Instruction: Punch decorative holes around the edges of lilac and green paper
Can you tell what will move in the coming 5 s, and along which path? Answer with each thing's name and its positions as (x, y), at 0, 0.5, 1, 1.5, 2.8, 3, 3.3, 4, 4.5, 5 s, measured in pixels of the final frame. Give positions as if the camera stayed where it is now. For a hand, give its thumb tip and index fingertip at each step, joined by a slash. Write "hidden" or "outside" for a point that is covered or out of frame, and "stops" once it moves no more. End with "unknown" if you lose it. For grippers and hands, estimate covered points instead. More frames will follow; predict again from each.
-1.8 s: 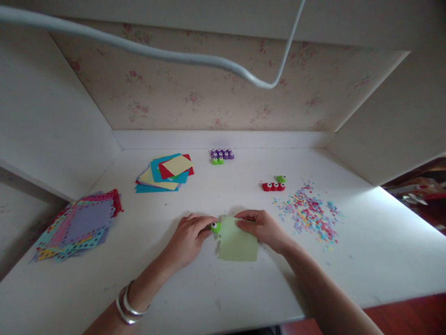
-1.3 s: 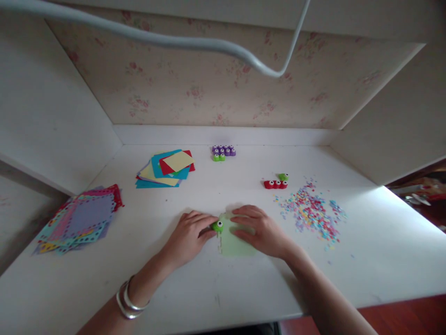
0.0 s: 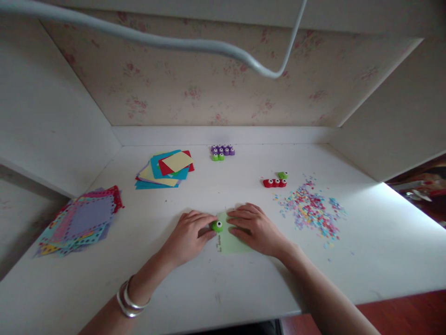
green craft punch: (217, 226) (219, 228) (219, 228) (202, 220) (276, 175) stops
green craft punch: (221, 157) (221, 157) (221, 157) (221, 157) (221, 157) (221, 157) (221, 157) (221, 157) (206, 219) (208, 220)
left hand: (217, 233)/(219, 220) (221, 222)/(222, 225) (221, 223)/(215, 228) (205, 222)/(207, 215) (207, 227)/(212, 221) (207, 228)/(212, 222) (207, 228)/(213, 223) (207, 235)/(223, 228) (206, 224)/(206, 207) (206, 223)/(211, 214)
right hand: (233, 231)/(226, 224) (233, 232)/(227, 225) (233, 233)/(227, 226) (233, 232)/(227, 225) (279, 173)/(280, 173) (279, 174)/(280, 173) (277, 169)/(278, 169) (220, 159)/(217, 158) (211, 221)/(203, 204) (233, 224)/(229, 212)

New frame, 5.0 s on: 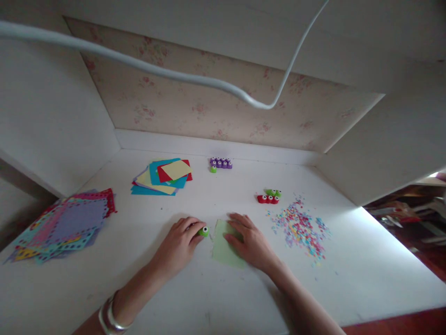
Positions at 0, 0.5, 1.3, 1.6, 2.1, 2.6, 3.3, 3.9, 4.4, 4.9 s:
light green paper sheet: (229, 244) (230, 255) (226, 258) (225, 258) (225, 257) (225, 257) (226, 258) (224, 258) stops
green craft punch: (203, 232) (207, 232) (210, 239) (209, 238) (209, 239) (210, 240) (210, 244) (204, 235) (220, 222) (264, 191)
left hand: (202, 234)/(207, 226) (202, 235)/(207, 227) (209, 245)/(212, 235) (206, 243)/(212, 233) (207, 244)/(211, 235) (210, 232)/(213, 233) (213, 235)/(209, 240) (201, 239)/(206, 227) (203, 236)/(204, 219) (201, 234)/(204, 226)
right hand: (228, 237)/(224, 225) (228, 232)/(222, 232) (225, 240)/(219, 229) (225, 248)/(221, 239) (224, 246)/(220, 238) (224, 246)/(220, 238) (225, 248)/(220, 240) (220, 240)/(214, 225) (228, 220)/(223, 217) (268, 189)/(268, 189)

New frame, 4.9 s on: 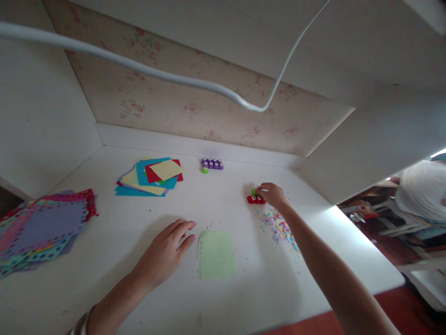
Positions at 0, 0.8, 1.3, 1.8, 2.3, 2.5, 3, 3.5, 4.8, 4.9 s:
light green paper sheet: (216, 255) (216, 255) (216, 255) (216, 255) (216, 255) (221, 304) (217, 264) (226, 252) (224, 259) (224, 258)
green craft punch: (205, 170) (205, 170) (204, 173) (191, 226) (195, 230) (196, 230) (197, 230) (199, 234) (203, 238) (203, 238)
left hand: (193, 236)/(196, 227) (198, 244)/(203, 245) (199, 245)/(209, 243) (188, 233)/(192, 217) (192, 233)/(195, 223) (193, 234)/(196, 225) (195, 235)/(197, 225) (197, 238)/(199, 228) (199, 243)/(204, 232) (201, 244)/(205, 233)
right hand: (257, 189)/(257, 190) (222, 181)/(221, 175) (204, 176)/(200, 172) (197, 234)/(192, 214) (218, 241)/(214, 242) (212, 269)/(211, 239) (215, 244)/(217, 226) (222, 231)/(217, 233) (218, 233)/(213, 239) (217, 233)/(213, 240)

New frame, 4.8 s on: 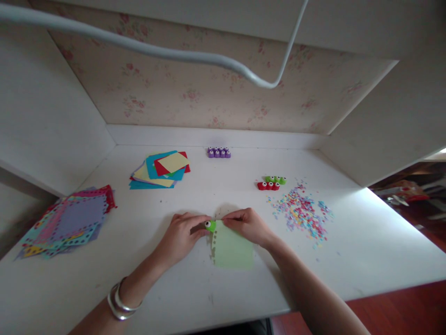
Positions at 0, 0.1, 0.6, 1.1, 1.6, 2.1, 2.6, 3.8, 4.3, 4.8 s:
light green paper sheet: (233, 245) (233, 244) (229, 247) (228, 246) (229, 247) (229, 247) (230, 248) (219, 238) stops
green craft punch: (210, 225) (211, 226) (212, 228) (213, 228) (212, 229) (211, 229) (213, 230) (207, 230) (259, 177) (261, 178)
left hand: (208, 230)/(212, 220) (209, 231)/(213, 221) (209, 235)/(213, 223) (209, 234)/(213, 224) (208, 235)/(213, 224) (209, 236)/(212, 221) (214, 224)/(214, 228) (203, 235)/(206, 213) (211, 245)/(216, 239) (210, 243)/(216, 234)
right hand: (225, 221)/(221, 227) (225, 221)/(221, 227) (226, 234)/(220, 224) (225, 234)/(217, 225) (224, 233)/(217, 224) (224, 234)/(217, 224) (225, 234)/(218, 225) (213, 236)/(206, 219) (261, 175)/(260, 175) (264, 174)/(264, 175)

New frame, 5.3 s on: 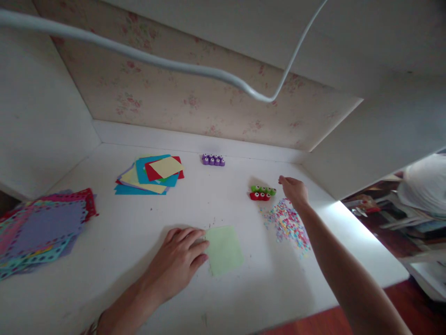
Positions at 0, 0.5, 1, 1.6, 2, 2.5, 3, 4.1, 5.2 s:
purple craft punch: (222, 162) (222, 162) (222, 163) (204, 214) (198, 230) stops
left hand: (205, 255)/(212, 247) (205, 250)/(211, 240) (191, 233)/(197, 232) (193, 233)/(195, 218) (198, 237)/(201, 222) (197, 234)/(200, 224) (196, 235)/(201, 225) (202, 240)/(205, 228) (201, 238)/(206, 229)
right hand: (281, 177)/(278, 183) (228, 171)/(226, 163) (221, 167)/(224, 161) (203, 215)/(202, 201) (215, 233)/(212, 213) (227, 228)/(224, 225) (221, 233)/(218, 235) (219, 234)/(215, 228) (217, 257)/(212, 236)

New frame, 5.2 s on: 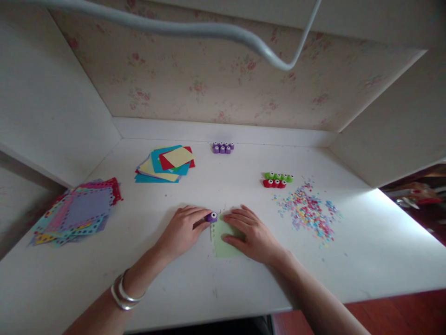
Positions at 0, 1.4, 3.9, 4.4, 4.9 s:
purple craft punch: (212, 217) (212, 217) (287, 171) stops
left hand: (211, 222)/(216, 214) (216, 212)/(213, 219) (231, 207)/(235, 205) (270, 188)/(267, 183) (273, 186)/(268, 175)
right hand: (227, 240)/(221, 220) (227, 241)/(222, 222) (293, 172)/(291, 168) (288, 174)/(288, 168) (293, 177)/(293, 175)

